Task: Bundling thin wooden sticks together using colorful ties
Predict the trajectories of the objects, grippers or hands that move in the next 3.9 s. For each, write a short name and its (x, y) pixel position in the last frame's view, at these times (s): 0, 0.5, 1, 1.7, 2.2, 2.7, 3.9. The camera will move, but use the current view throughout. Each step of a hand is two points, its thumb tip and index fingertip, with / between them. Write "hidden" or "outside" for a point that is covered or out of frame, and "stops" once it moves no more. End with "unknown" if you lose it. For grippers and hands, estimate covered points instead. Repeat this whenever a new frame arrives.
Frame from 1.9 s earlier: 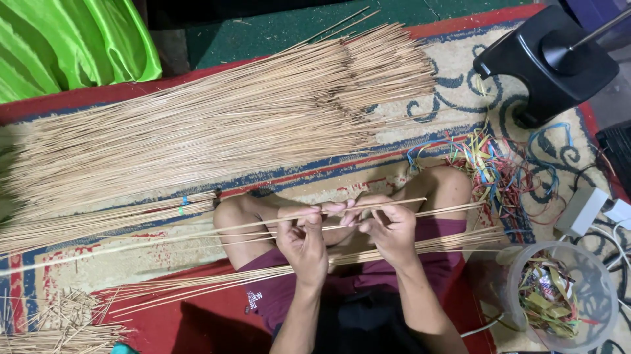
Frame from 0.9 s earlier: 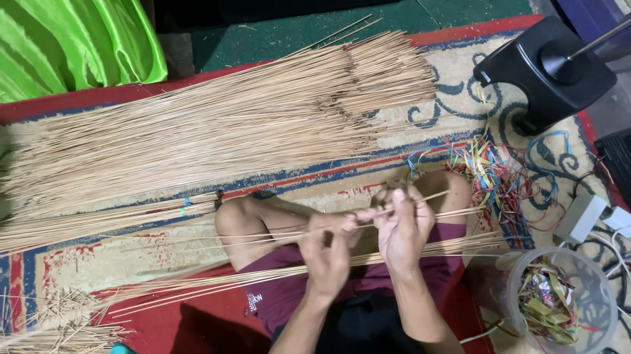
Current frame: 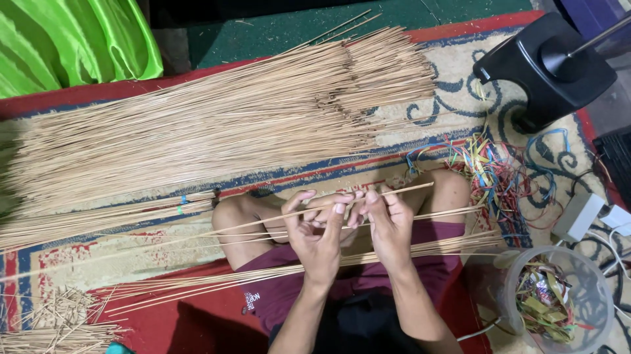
long thin wooden stick: (227, 230) (224, 232) (209, 206) (332, 207) (320, 226) hidden hidden
small bunch of thin wooden sticks: (340, 228) (340, 228) (340, 228) (340, 228) (321, 235) (313, 212) (314, 216)
left hand: (341, 204)/(310, 191) (345, 202)/(316, 196) (271, 194)/(254, 186) (60, 270)/(4, 302) (313, 246)/(307, 247) (308, 219)/(305, 219) (342, 214)/(334, 214)
right hand: (372, 194)/(360, 205) (357, 195)/(356, 203) (398, 187)/(389, 185) (431, 206)/(446, 211) (409, 217)/(416, 209) (431, 182)/(433, 167) (415, 184)/(427, 196)

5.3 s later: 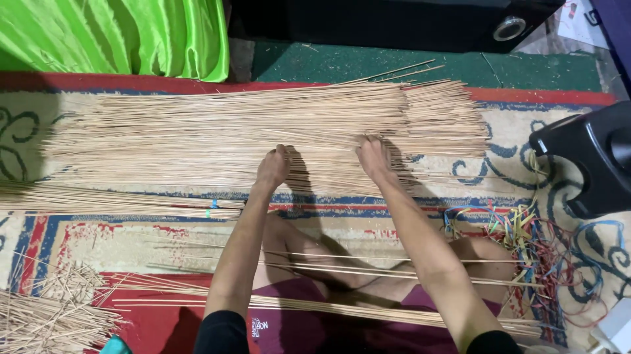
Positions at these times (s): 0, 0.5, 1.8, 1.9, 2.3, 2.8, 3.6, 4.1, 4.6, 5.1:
long thin wooden stick: hidden (326, 151) (362, 181) (408, 208) (511, 248) (505, 272) (526, 311) (537, 288) (539, 282) (551, 309)
left hand: (291, 161)/(285, 156) (286, 144)/(292, 155) (297, 170)/(309, 175) (315, 181)/(327, 188) (332, 213)/(350, 217) (353, 244)/(368, 249) (356, 271)/(361, 269) (367, 283)/(374, 288) (369, 297)/(374, 297) (361, 281)/(368, 279)
right hand: (359, 151)/(354, 144) (409, 187)/(409, 185) (495, 214)/(512, 215) (476, 219)/(484, 217) (470, 227)/(456, 228) (450, 246)/(440, 245) (425, 278)/(416, 276) (440, 271)/(427, 272) (434, 271)/(425, 275) (434, 278)/(420, 279)

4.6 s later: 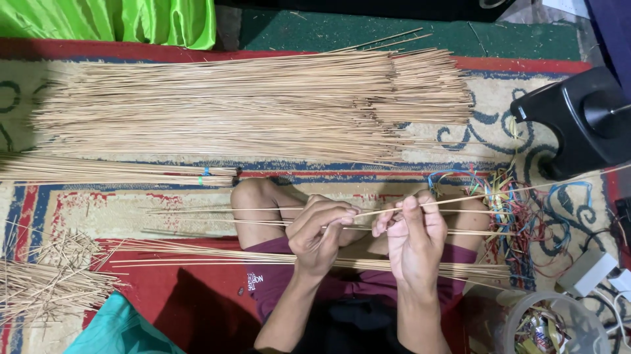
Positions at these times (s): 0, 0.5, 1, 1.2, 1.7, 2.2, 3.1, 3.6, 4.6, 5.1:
long thin wooden stick: (498, 193) (508, 217) (494, 209) (493, 220) (505, 253) (492, 229) (468, 236) (458, 239) (443, 223) (400, 216)
left hand: (350, 215)/(355, 216) (344, 207)/(350, 207) (350, 207)/(357, 206) (354, 210)/(362, 211) (357, 215)/(367, 214) (358, 217)/(371, 215) (367, 215)/(375, 217) (361, 221)/(369, 223) (364, 219)/(374, 219) (374, 213)/(386, 216)
right hand: (410, 200)/(402, 205) (410, 205)/(398, 208) (406, 203)/(398, 206) (400, 208)/(394, 215) (381, 218)/(381, 219) (398, 218)/(397, 228) (407, 224)/(404, 229) (402, 227)/(396, 235) (425, 218)/(424, 224) (422, 210)/(405, 215)

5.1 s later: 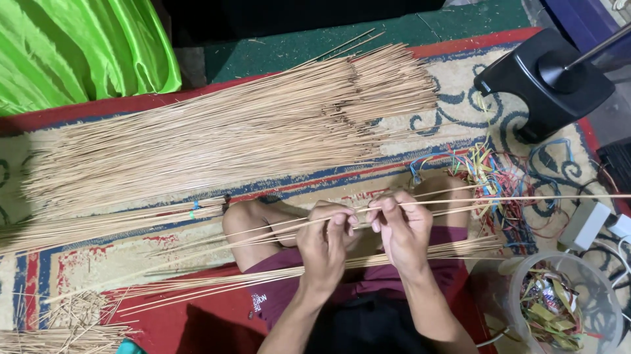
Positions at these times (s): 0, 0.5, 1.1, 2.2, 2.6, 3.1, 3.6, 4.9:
long thin wooden stick: (365, 209) (342, 201) (343, 201) (315, 203) (316, 205) (335, 201) (334, 206) (335, 207)
left hand: (336, 211)/(350, 212) (327, 204)/(337, 201) (327, 204)/(334, 201) (321, 196)/(330, 197) (316, 199)/(329, 202) (304, 202)/(320, 202) (321, 205)/(339, 207) (320, 207)/(333, 205)
right hand: (385, 199)/(372, 208) (382, 192)/(373, 190) (377, 197)/(378, 178) (374, 192)/(369, 184) (367, 203)/(363, 199) (395, 189)/(387, 191) (378, 195)/(373, 199) (369, 199)/(368, 192)

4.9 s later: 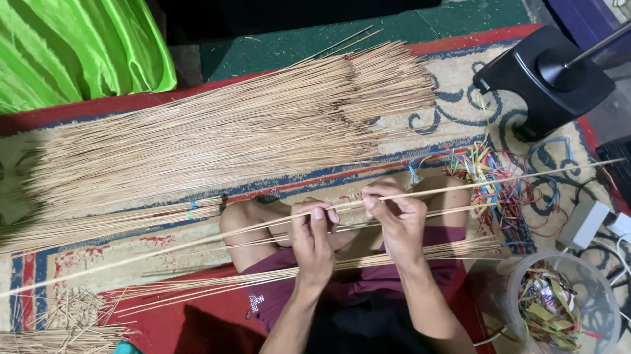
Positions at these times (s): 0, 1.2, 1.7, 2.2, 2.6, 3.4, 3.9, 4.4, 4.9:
long thin wooden stick: (330, 208) (281, 221) (272, 219) (267, 212) (247, 217) (253, 216) (243, 218) (238, 221) (235, 228)
left hand: (315, 208)/(328, 206) (321, 210)/(322, 193) (302, 213)/(313, 213) (314, 207)/(322, 204) (291, 206)/(309, 205) (320, 201)/(338, 204) (305, 204)/(323, 205) (320, 211)/(331, 211) (318, 213)/(329, 213)
right hand: (365, 200)/(364, 192) (367, 205)/(365, 207) (364, 215)/(362, 219) (376, 207)/(373, 199) (365, 211)/(355, 196) (399, 194)/(381, 195) (407, 191)/(393, 191) (395, 203)/(372, 206) (384, 207)/(380, 219)

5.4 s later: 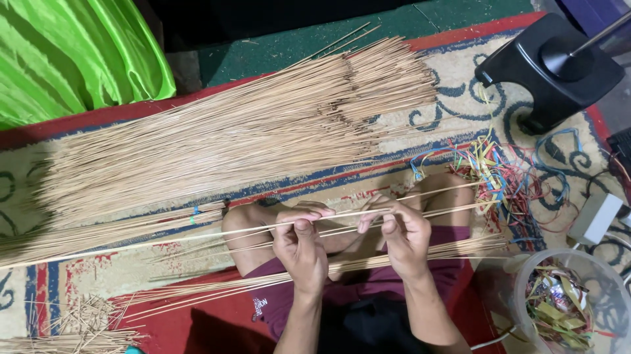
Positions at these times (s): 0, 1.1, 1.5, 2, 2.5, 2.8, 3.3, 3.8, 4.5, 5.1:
small bunch of thin wooden sticks: (333, 231) (333, 231) (333, 231) (333, 231) (333, 231) (333, 231) (333, 231) (333, 231) (333, 231) (315, 227)
long thin wooden stick: (217, 234) (173, 206) (172, 229) (169, 208) (161, 201) (173, 221) (176, 221) (212, 216) (320, 217) (333, 214)
left hand: (298, 220)/(317, 221) (326, 214)/(334, 212) (316, 213)/(315, 209) (327, 213)/(327, 211) (322, 208)/(320, 197) (291, 207)/(290, 199) (304, 210)/(302, 208) (207, 213)/(208, 210) (157, 232)/(108, 242) (311, 232)/(315, 227)
right hand: (386, 222)/(360, 222) (371, 211)/(372, 236) (371, 213)/(363, 222) (357, 221)/(357, 234) (354, 214)/(347, 213) (376, 207)/(364, 207) (349, 211)/(338, 211) (387, 193)/(386, 196) (393, 209)/(417, 201) (379, 231)/(384, 189)

